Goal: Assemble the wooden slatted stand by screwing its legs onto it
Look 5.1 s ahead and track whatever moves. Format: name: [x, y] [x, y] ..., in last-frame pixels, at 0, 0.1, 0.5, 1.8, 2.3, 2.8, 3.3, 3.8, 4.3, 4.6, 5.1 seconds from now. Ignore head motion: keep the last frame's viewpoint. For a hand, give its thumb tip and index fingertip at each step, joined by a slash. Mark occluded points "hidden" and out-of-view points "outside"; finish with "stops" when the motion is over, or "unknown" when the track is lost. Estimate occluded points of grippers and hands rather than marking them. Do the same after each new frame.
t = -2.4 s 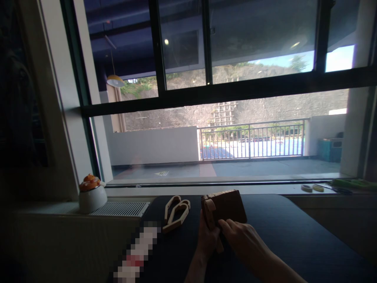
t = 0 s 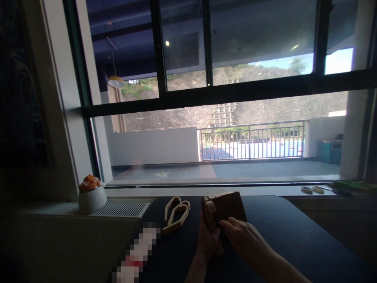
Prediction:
right hand: [229, 231]/[223, 234] [228, 228]/[224, 231] [229, 230]/[222, 232] [227, 226]/[229, 234] [227, 230]/[223, 232] [228, 226]/[223, 223] [229, 226]/[227, 230] [229, 230]/[223, 231] [228, 227]/[230, 234] [231, 232]/[224, 236] [228, 231]/[223, 232]

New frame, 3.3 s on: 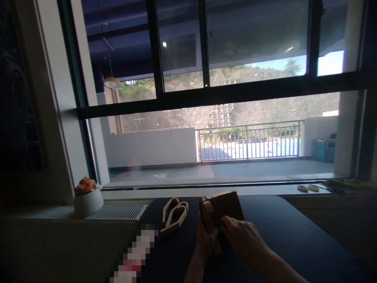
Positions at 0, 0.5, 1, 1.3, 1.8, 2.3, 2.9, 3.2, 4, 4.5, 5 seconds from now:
right hand: [227, 227]/[225, 230] [227, 230]/[220, 231] [225, 227]/[227, 234] [229, 232]/[222, 236] [225, 231]/[220, 232] [222, 230]/[224, 230] [224, 231]/[224, 232] [226, 231]/[221, 234] [221, 229]/[222, 235] [224, 236]/[220, 238] [227, 239]/[219, 240]

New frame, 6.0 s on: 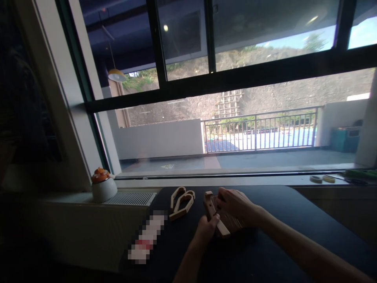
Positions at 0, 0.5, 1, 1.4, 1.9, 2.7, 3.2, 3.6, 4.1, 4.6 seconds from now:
wooden slatted stand: [232, 218] [231, 227] stops
left hand: [217, 216]/[219, 220] [215, 211]/[218, 213] [213, 213]/[216, 213] [213, 212]/[216, 214] [214, 212]/[217, 215] [216, 213]/[218, 215] [214, 211]/[217, 213] [216, 212]/[217, 216] stops
right hand: [219, 199]/[221, 200] [212, 204]/[215, 205] [206, 202]/[212, 205] [205, 204]/[208, 205] [208, 201]/[208, 204] [207, 202]/[209, 203] [205, 199]/[209, 201] [206, 200]/[210, 201] [206, 200]/[212, 201] [205, 205]/[210, 205]

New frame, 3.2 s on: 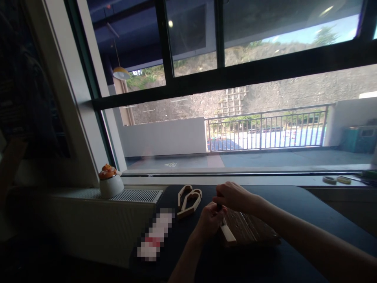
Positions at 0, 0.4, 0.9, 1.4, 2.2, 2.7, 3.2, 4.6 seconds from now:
wooden slatted stand: [247, 226] [247, 226] [247, 226] [247, 226] [246, 222] [246, 223] [246, 222] [232, 203]
small black screwdriver: [219, 205] [220, 205] [221, 206] [217, 201] hidden hidden hidden [232, 223]
left hand: [226, 209]/[228, 212] [227, 211]/[228, 216] [226, 212]/[229, 215] [224, 213]/[227, 215] [225, 238]/[229, 228] [224, 234]/[229, 228] [218, 217]/[222, 225] [226, 219]/[219, 205]
right hand: [216, 198]/[220, 199] [217, 199]/[221, 200] [217, 199]/[223, 200] [215, 203]/[220, 204] [236, 212]/[230, 206] [235, 212]/[229, 207] [237, 212]/[231, 204] [237, 227]/[233, 219]

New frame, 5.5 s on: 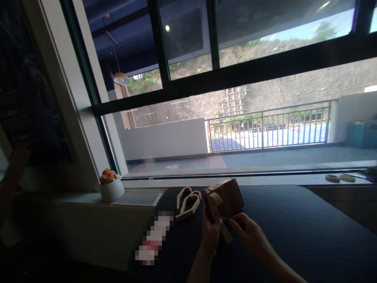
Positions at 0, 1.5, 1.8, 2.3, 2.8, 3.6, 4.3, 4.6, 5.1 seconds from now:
right hand: [232, 219]/[231, 222] [231, 221]/[234, 235] [242, 227]/[231, 223] [231, 220]/[234, 231] [235, 228]/[234, 234] [235, 226]/[232, 230] [238, 226]/[237, 232] [233, 230]/[234, 227] [231, 217]/[232, 228]

